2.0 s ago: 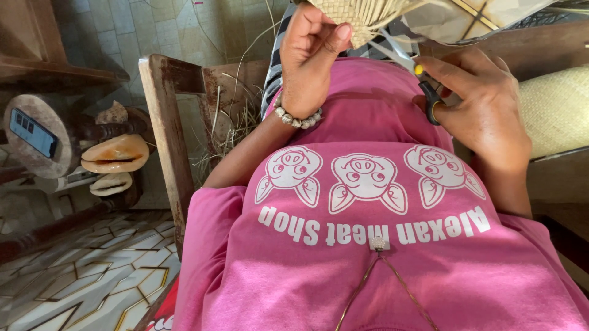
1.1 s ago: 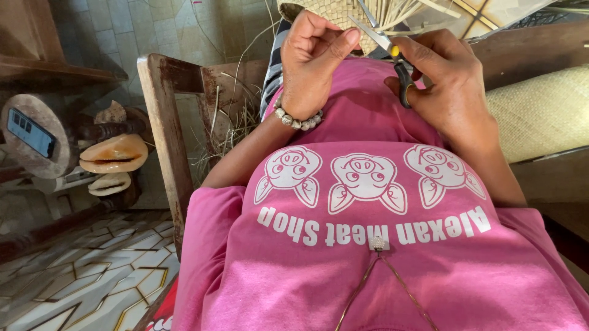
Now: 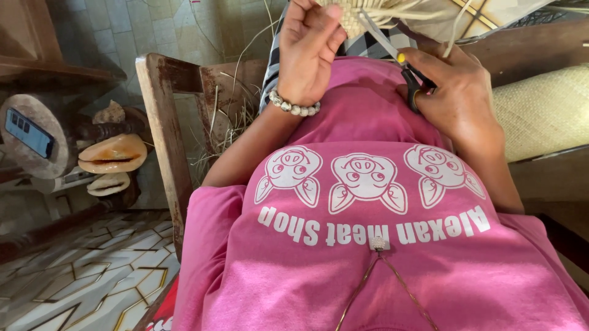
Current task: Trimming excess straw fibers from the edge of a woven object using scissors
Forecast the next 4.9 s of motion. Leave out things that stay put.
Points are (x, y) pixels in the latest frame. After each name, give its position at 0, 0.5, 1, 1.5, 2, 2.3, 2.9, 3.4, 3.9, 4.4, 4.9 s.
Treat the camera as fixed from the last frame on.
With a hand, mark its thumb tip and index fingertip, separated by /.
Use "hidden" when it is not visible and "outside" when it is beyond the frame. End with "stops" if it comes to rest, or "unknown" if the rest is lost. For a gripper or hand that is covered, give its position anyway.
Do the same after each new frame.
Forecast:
black-handled scissors with yellow pivot: (400, 58) (414, 65) (402, 59) (396, 51) (387, 50) stops
small woven straw basket: (350, 12) (343, 10) (328, 10) (326, 11) (321, 14) (315, 17) (313, 19) stops
left hand: (335, 15)/(321, 4) (343, 20)/(320, 16) (350, 30)/(338, 11) (359, 36)/(344, 18) (359, 32)/(352, 19) (363, 32)/(324, 57) (365, 34)/(317, 65) (366, 35)/(316, 66) (367, 37)/(327, 66) (365, 38)/(316, 66) (365, 42)/(329, 73)
right hand: (407, 84)/(401, 55) (437, 91)/(418, 59) (412, 86)/(405, 52) (404, 79)/(397, 42) (386, 85)/(386, 43) (378, 98)/(374, 51) (373, 95)/(372, 51) (374, 97)/(371, 53) (374, 101)/(369, 49) (375, 100)/(367, 49) (380, 102)/(367, 56)

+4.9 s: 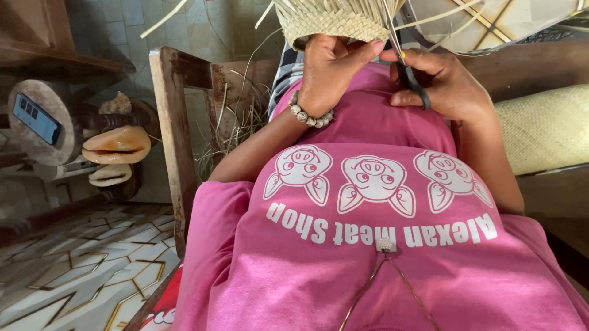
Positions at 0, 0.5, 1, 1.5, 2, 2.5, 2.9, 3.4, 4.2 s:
black-handled scissors with yellow pivot: (400, 55) (403, 57) (403, 56) (437, 29) (411, 33) (429, 32) (429, 35) (418, 60) (418, 65)
small woven straw basket: (333, 20) (343, 16) (342, 15) (349, 0) (349, 9) (359, 9) (363, 14) (359, 15) (351, 12)
left hand: (384, 43)/(346, 72) (380, 42)/(350, 40) (382, 42)/(351, 40) (388, 27)/(368, 24) (366, 19)/(357, 26) (360, 22)/(355, 36) (375, 27)/(358, 43) (375, 24)/(365, 38) (373, 31)/(369, 34)
right hand: (392, 105)/(383, 58) (395, 106)/(384, 58) (390, 102)/(384, 50) (423, 75)/(420, 23) (400, 76)/(406, 25) (448, 61)/(429, 21) (419, 73)/(428, 25) (414, 92)/(417, 46) (420, 97)/(419, 54)

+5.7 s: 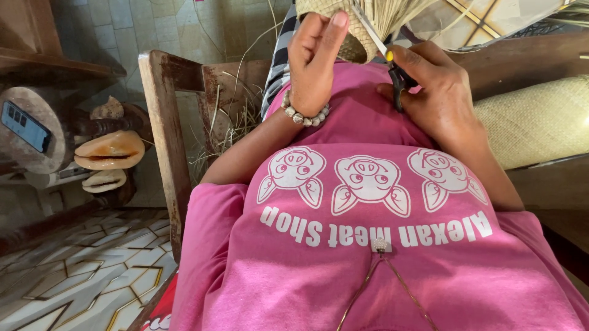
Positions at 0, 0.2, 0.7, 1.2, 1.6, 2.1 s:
black-handled scissors with yellow pivot: (388, 56) (390, 54) (401, 55) (392, 67) (392, 62) (389, 58)
small woven straw basket: (348, 20) (346, 19) (349, 17) (333, 14) (340, 15) (342, 19)
left hand: (341, 21)/(326, 51) (347, 21)/(340, 48) (361, 30)/(350, 53) (346, 26)/(344, 34) (357, 31)/(353, 41) (358, 34)/(356, 46)
right hand: (382, 86)/(391, 52) (384, 87)/(392, 48) (385, 88)/(399, 48) (392, 88)/(395, 64) (385, 92)/(393, 55) (377, 91)/(385, 56)

